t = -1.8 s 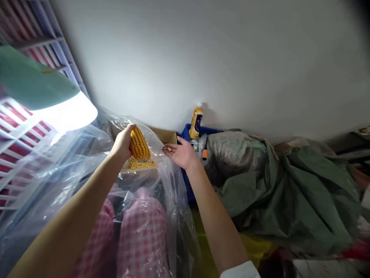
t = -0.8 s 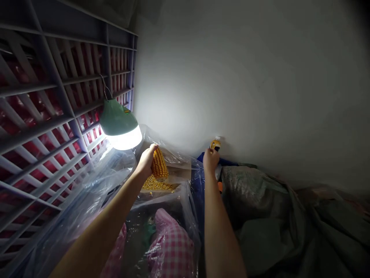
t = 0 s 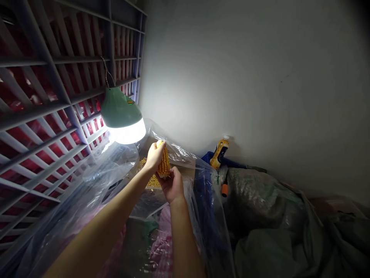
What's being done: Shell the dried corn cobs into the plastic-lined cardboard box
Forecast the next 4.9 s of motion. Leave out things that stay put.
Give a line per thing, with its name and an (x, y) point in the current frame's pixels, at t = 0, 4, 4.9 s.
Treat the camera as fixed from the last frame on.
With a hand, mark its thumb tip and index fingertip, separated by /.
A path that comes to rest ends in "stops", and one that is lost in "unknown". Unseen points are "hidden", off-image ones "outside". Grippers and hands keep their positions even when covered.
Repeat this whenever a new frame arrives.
yellow dried corn cob: (164, 161) (158, 156) (163, 158)
left hand: (167, 143)/(163, 147) (151, 140)/(153, 142) (158, 136)/(162, 143)

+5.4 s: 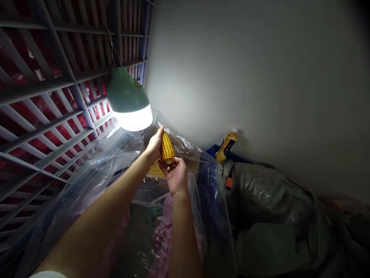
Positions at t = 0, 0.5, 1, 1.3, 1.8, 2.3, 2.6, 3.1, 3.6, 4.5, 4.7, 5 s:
yellow dried corn cob: (167, 148) (167, 148) (169, 147) (167, 147) (169, 144) (167, 142) (168, 144) (171, 146) (174, 151) (174, 153) stops
orange-handled screwdriver: (229, 181) (229, 181) (229, 181) (229, 181) (229, 181) (229, 181) (230, 181) (232, 230) (183, 228) (177, 218) (172, 225) (171, 223)
left hand: (165, 126)/(166, 134) (164, 128)/(166, 135) (164, 126)/(170, 136) (161, 126)/(168, 135) (162, 133)/(168, 134) (163, 128)/(167, 134) (165, 132)/(170, 134) (171, 131)/(175, 137) (172, 134)/(178, 143) (174, 137)/(177, 145) (173, 137)/(176, 146) (170, 139)/(173, 147)
right hand: (175, 160)/(170, 156) (169, 166)/(169, 158) (175, 162)/(173, 158) (172, 161)/(170, 159) (179, 154)/(176, 149) (235, 177)/(239, 177) (230, 177)/(230, 180) (228, 213)/(218, 209) (180, 224)/(175, 234) (174, 212)/(168, 221) (175, 212)/(168, 224) (172, 211)/(166, 223)

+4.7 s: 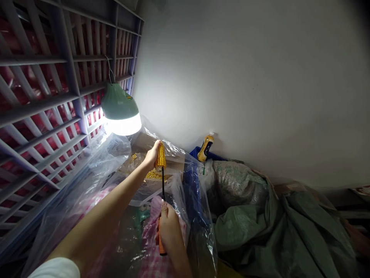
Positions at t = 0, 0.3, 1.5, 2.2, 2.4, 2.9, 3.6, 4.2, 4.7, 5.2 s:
yellow dried corn cob: (161, 155) (159, 157) (158, 156) (157, 157) (157, 156) (154, 147) (152, 148) (155, 151) (155, 153) (154, 154)
orange-handled screwdriver: (163, 208) (162, 208) (166, 196) (166, 207) (170, 201) (165, 188) (154, 201) (152, 196) (152, 198) (160, 201)
left hand: (161, 141)/(163, 149) (158, 143)/(160, 150) (155, 142)/(157, 148) (156, 143)/(157, 150) (157, 143)/(158, 150) (151, 134)/(156, 140) (152, 134)/(156, 140) (156, 139)/(157, 147) (157, 140)/(156, 149) (157, 142)/(154, 151)
right hand: (164, 201)/(159, 212) (162, 201)/(157, 212) (162, 194)/(162, 205) (166, 188)/(162, 204) (171, 186)/(166, 201) (163, 183)/(158, 194) (157, 186)/(148, 198) (154, 189)/(147, 200) (150, 192)/(144, 202) (161, 187)/(156, 200)

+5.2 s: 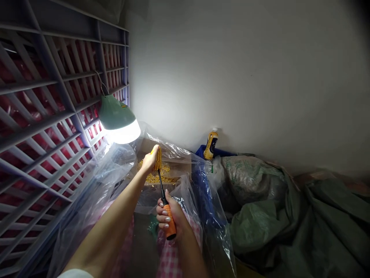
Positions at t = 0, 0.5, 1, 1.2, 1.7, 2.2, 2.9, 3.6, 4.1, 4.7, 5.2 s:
yellow dried corn cob: (158, 158) (160, 159) (160, 160) (161, 161) (161, 161) (163, 162) (164, 164) (164, 164) (166, 164) stops
orange-handled screwdriver: (165, 205) (158, 205) (165, 207) (159, 208) (166, 206) (159, 207) (159, 207) (162, 209) (164, 209) (163, 209) (162, 211)
left hand: (159, 146)/(157, 155) (160, 146)/(159, 156) (161, 148)/(159, 157) (162, 149)/(159, 158) (163, 149)/(160, 158) (165, 149)/(161, 158) (167, 151)/(162, 160) (167, 153)/(162, 162) unknown
right hand: (167, 190)/(162, 204) (158, 197)/(153, 208) (167, 193)/(160, 207) (158, 197)/(153, 210) (168, 193)/(161, 207) (158, 198)/(152, 209) (157, 200)/(153, 211) (161, 198)/(156, 212) (168, 194)/(159, 206) (168, 194)/(160, 206) (162, 198)/(157, 211)

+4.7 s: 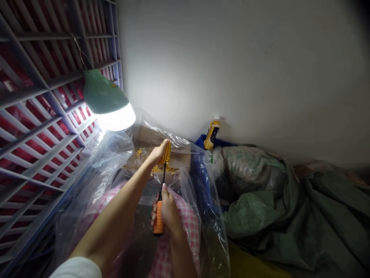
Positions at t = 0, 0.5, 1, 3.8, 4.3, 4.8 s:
orange-handled screwdriver: (160, 199) (159, 201) (166, 198) (179, 200) hidden hidden
left hand: (168, 139)/(168, 149) (169, 141)/(166, 151) (167, 140)/(167, 150) (161, 143)/(170, 147) unknown
right hand: (165, 184)/(158, 197) (159, 188)/(155, 201) (170, 181)/(161, 195) (169, 156)/(169, 155) (171, 155)/(171, 154) (177, 155)/(175, 151)

